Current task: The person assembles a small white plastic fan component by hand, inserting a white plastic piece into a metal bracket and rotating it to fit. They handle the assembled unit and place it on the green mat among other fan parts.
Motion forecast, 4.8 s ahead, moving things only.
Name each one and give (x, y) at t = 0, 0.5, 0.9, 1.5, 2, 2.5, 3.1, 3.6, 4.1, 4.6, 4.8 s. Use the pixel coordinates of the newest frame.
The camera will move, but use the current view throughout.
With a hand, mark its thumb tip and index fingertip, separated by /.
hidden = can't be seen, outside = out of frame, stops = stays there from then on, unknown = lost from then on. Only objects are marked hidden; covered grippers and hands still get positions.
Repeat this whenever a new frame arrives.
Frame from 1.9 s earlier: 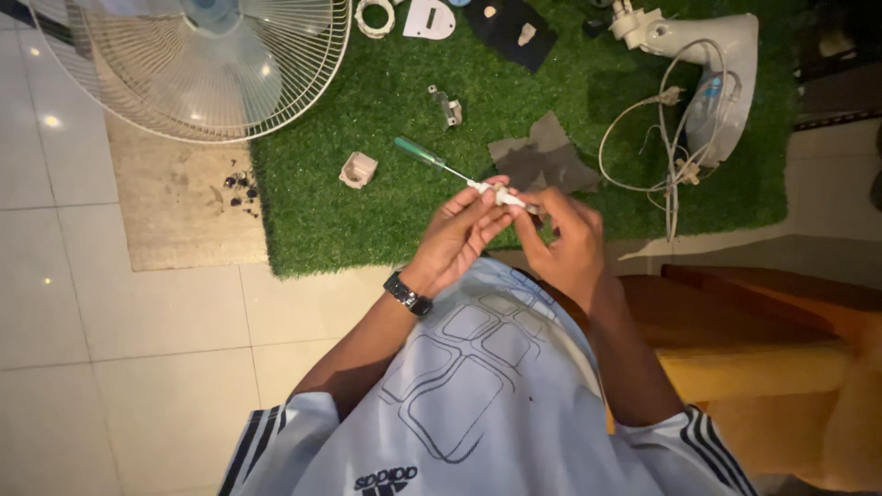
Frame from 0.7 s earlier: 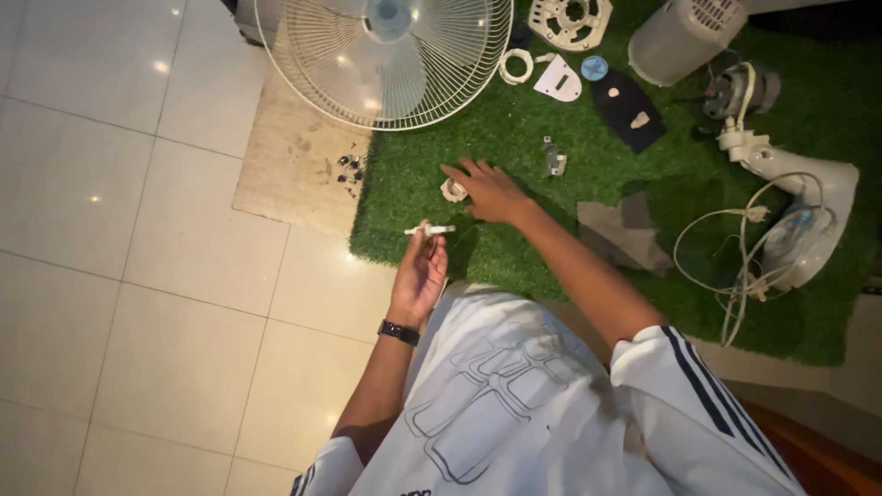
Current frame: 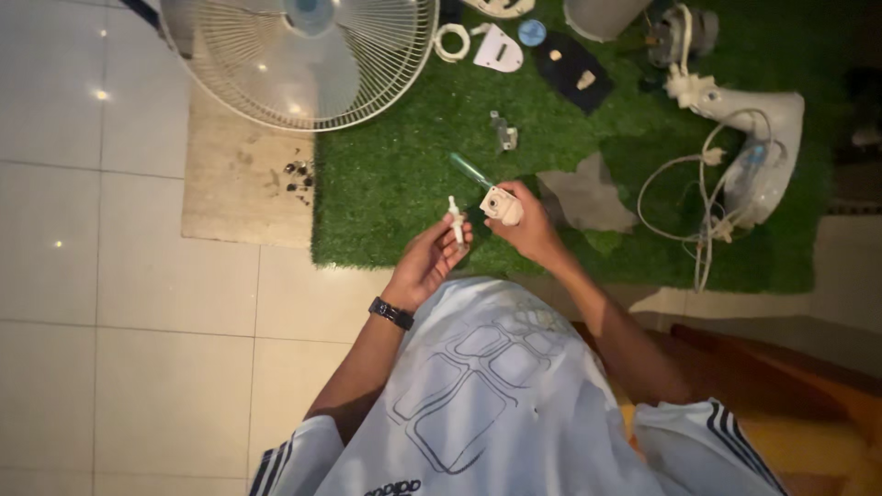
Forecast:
white plastic gear shaft: (456, 220) (495, 237) (500, 236) (494, 237) (495, 235) (491, 235) (493, 231) (504, 225) stops
cream plastic gearbox housing: (502, 205) (522, 220) (513, 213) (507, 221) (507, 227) (502, 230) (497, 234) (505, 231) stops
left hand: (444, 220)/(461, 222) (489, 231)/(495, 239) (492, 230)/(500, 239) (486, 229)/(495, 237) (489, 228)/(497, 236) (487, 227)/(480, 234) (492, 229)/(479, 230) (505, 206)/(492, 211) (523, 197)/(504, 203) (533, 189)/(517, 212) (535, 195)/(523, 214)
right hand: (487, 222)/(496, 192) (507, 234)/(517, 203) (511, 228)/(511, 191) (510, 233)/(514, 194) (515, 233)/(507, 207) (519, 225)/(500, 209) (515, 226)/(499, 218) (522, 221)/(504, 214) (529, 221)/(506, 214) stops

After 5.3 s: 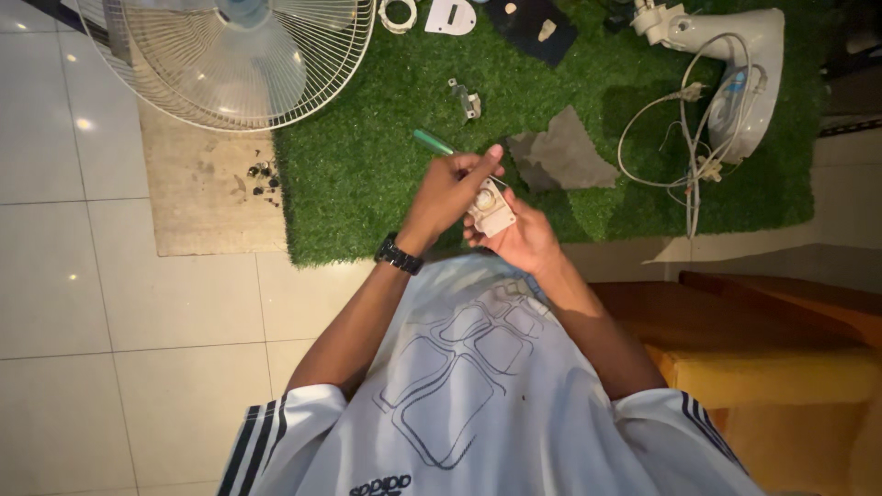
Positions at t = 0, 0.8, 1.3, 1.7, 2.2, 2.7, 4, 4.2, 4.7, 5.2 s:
white plastic gear shaft: (485, 198) (479, 216) (480, 211) (476, 206) (474, 203) (530, 177) (756, 246) (762, 251) (790, 255) (796, 261)
cream plastic gearbox housing: (491, 208) (490, 221) (491, 216) (487, 211) (484, 205) (538, 182) (753, 267) (760, 270) (789, 278) (790, 292)
metal bracket with white wheel: (466, 101) (466, 101) (466, 101) (466, 101) (466, 101) (466, 101) (737, 167) (777, 171) (853, 181) outside
left hand: (494, 158)/(493, 183) (468, 214)/(472, 206) (471, 209)/(475, 201) (469, 209)/(463, 185) (470, 203)/(467, 186) (475, 153)/(456, 117) (724, 63)/(754, 144) (759, 64)/(806, 138) (862, 41)/outside (879, 179)/outside
right hand: (512, 191)/(477, 202) (503, 196)/(475, 213) (510, 188)/(474, 205) (515, 184)/(472, 198) (480, 228)/(490, 183) (528, 204)/(550, 168) (699, 262)/(805, 278) (703, 267)/(810, 284) (717, 267)/(845, 293) (708, 265)/(848, 303)

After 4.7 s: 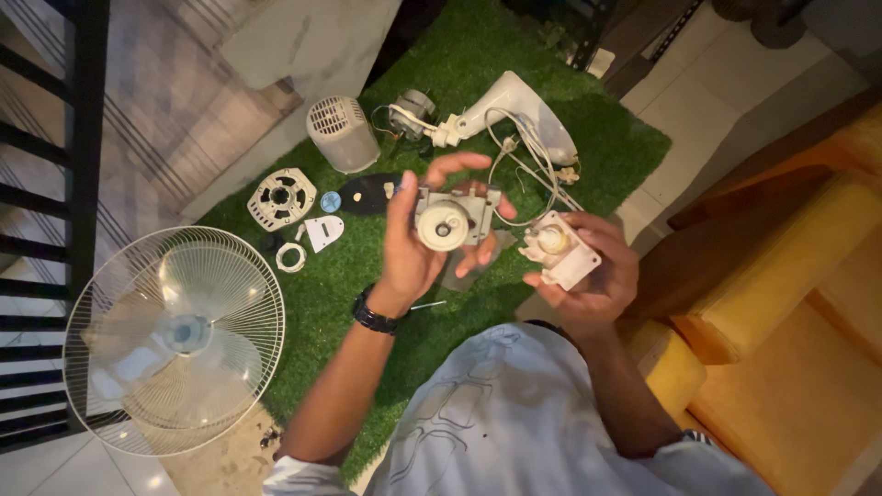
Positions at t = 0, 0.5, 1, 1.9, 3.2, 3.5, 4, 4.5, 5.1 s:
white plastic gear shaft: (546, 240) (536, 247) (523, 258) (520, 273) (534, 240) (537, 241) (531, 237) (528, 224) (522, 223)
cream plastic gearbox housing: (561, 251) (555, 263) (537, 280) (530, 290) (548, 258) (552, 258) (547, 250) (548, 231) (534, 241)
metal bracket with white wheel: (452, 220) (463, 244) (462, 247) (474, 265) (447, 222) (430, 224) (425, 240) (445, 209) (455, 222)
left hand: (405, 170)/(483, 165) (415, 233)/(476, 188) (419, 260)/(468, 206) (443, 302)/(471, 239) (469, 238)/(447, 201) (447, 222)/(432, 194) (392, 205)/(436, 212) (426, 217)/(455, 211) (462, 241)/(465, 206)
right hand: (528, 278)/(589, 234) (510, 286)/(573, 246) (496, 292)/(543, 269) (486, 301)/(539, 284) (507, 274)/(562, 240) (514, 274)/(572, 239) (513, 272)/(565, 231) (534, 258)/(564, 207) (509, 269)/(546, 229)

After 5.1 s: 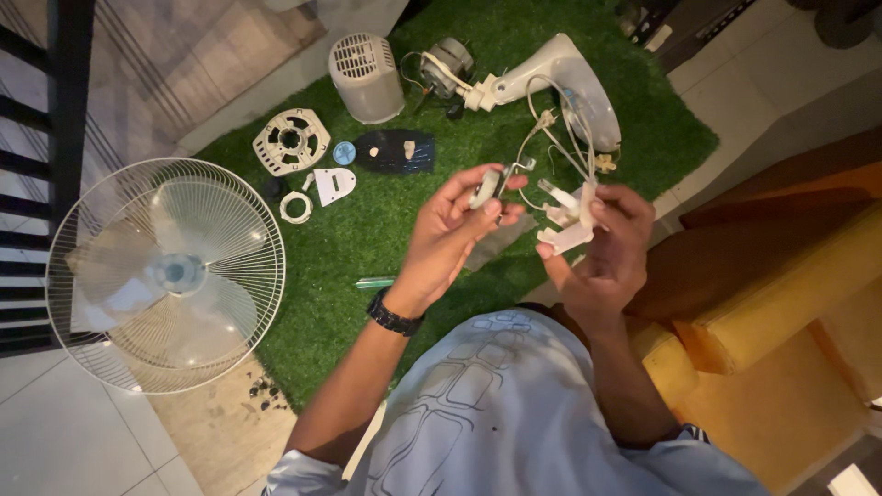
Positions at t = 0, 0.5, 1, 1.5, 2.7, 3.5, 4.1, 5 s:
white plastic gear shaft: (564, 197) (557, 206) (557, 209) (555, 200) (550, 208) (543, 217) (551, 219) (552, 226)
cream plastic gearbox housing: (573, 219) (569, 227) (566, 225) (566, 220) (538, 218) (522, 225) (537, 231) (554, 240)
metal bracket with white wheel: (493, 186) (489, 201) (490, 198) (493, 192) (499, 212) (492, 221) (504, 229) (521, 239)
left hand: (494, 207)/(502, 169) (471, 214)/(508, 170) (468, 209)/(504, 172) (469, 198)/(501, 168) (482, 217)/(499, 184) (491, 240)/(505, 194) (507, 258)/(515, 199) (526, 273)/(531, 205)
right hand: (538, 245)/(592, 207) (534, 255)/(589, 208) (529, 253)/(600, 205) (530, 246)/(586, 219) (533, 242)/(538, 224) (526, 250)/(523, 227) (536, 263)/(565, 185) (554, 268)/(567, 203)

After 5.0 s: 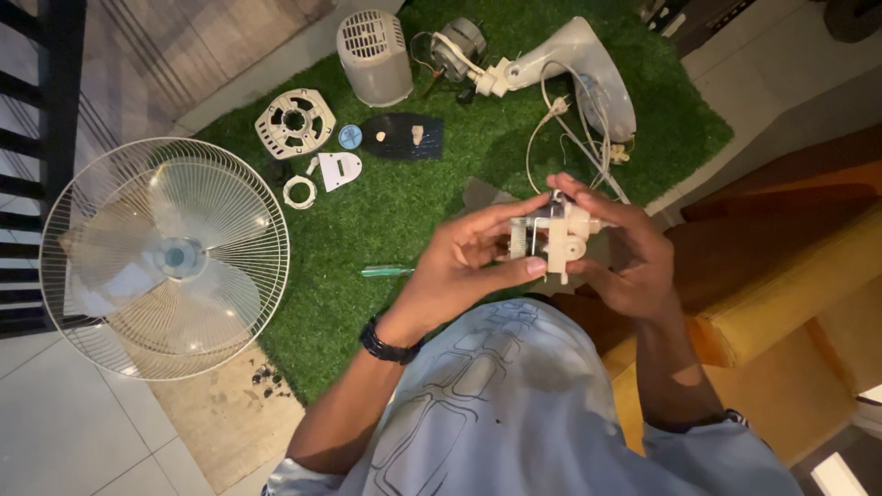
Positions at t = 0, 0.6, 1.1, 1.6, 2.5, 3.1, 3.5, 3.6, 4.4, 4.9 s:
white plastic gear shaft: (565, 223) (569, 235) (562, 222) (546, 243) (524, 248) (547, 309) (563, 333) (568, 334) (540, 323) (532, 296)
cream plastic gearbox housing: (566, 238) (568, 247) (551, 237) (525, 238) (517, 240) (538, 283) (551, 304) (556, 305) (539, 295) (532, 267)
metal bracket with white wheel: (532, 236) (531, 248) (519, 234) (499, 235) (535, 206) (539, 254) (557, 274) (561, 275) (551, 266) (536, 244)
left hand: (536, 272)/(544, 200) (541, 289)/(544, 206) (528, 256)/(536, 195) (528, 266)/(519, 200) (513, 259)/(515, 209) (534, 312)/(536, 253) (543, 331)/(555, 267) (548, 336)/(553, 267) (521, 280)/(546, 250) (508, 262)/(534, 230)
right hand: (565, 267)/(582, 200) (563, 280)/(586, 213) (550, 266)/(574, 201) (523, 272)/(538, 217) (555, 252)/(568, 183) (568, 298)/(558, 232) (587, 311)/(568, 249) (593, 311)/(571, 247) (560, 308)/(564, 246) (559, 284)/(563, 229)

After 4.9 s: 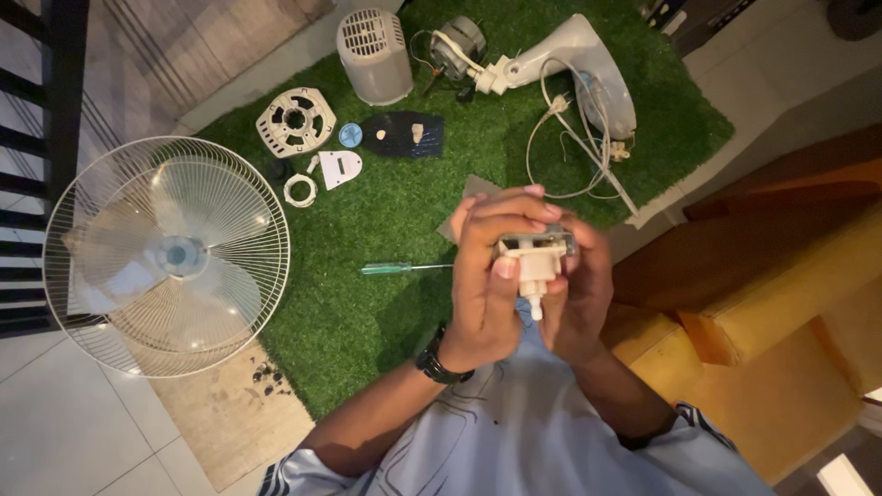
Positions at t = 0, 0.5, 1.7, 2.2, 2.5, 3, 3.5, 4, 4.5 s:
white plastic gear shaft: (533, 293) (512, 285) (461, 286) (462, 281) (469, 271) (481, 254) (491, 240) (484, 231) (486, 216)
cream plastic gearbox housing: (533, 265) (526, 263) (462, 283) (458, 287) (474, 287) (490, 247) (490, 248) (484, 235) (487, 223)
metal bracket with white wheel: (537, 241) (545, 230) (513, 275) (504, 275) (511, 272) (519, 247) (529, 249) (526, 247) (524, 231)
left hand: (509, 260)/(536, 228) (468, 274)/(538, 209) (416, 215)/(483, 277) (347, 253)/(454, 272) (370, 283)/(486, 274) (457, 237)/(494, 217) (516, 260)/(494, 214) (509, 254)/(480, 197) (498, 235)/(484, 183)
right hand: (560, 281)/(565, 226) (544, 292)/(579, 227) (510, 311)/(535, 252) (485, 311)/(505, 233) (544, 286)/(506, 241) (547, 234)/(513, 230) (541, 245)/(535, 221) (537, 255)/(536, 217) (539, 242)/(537, 203)

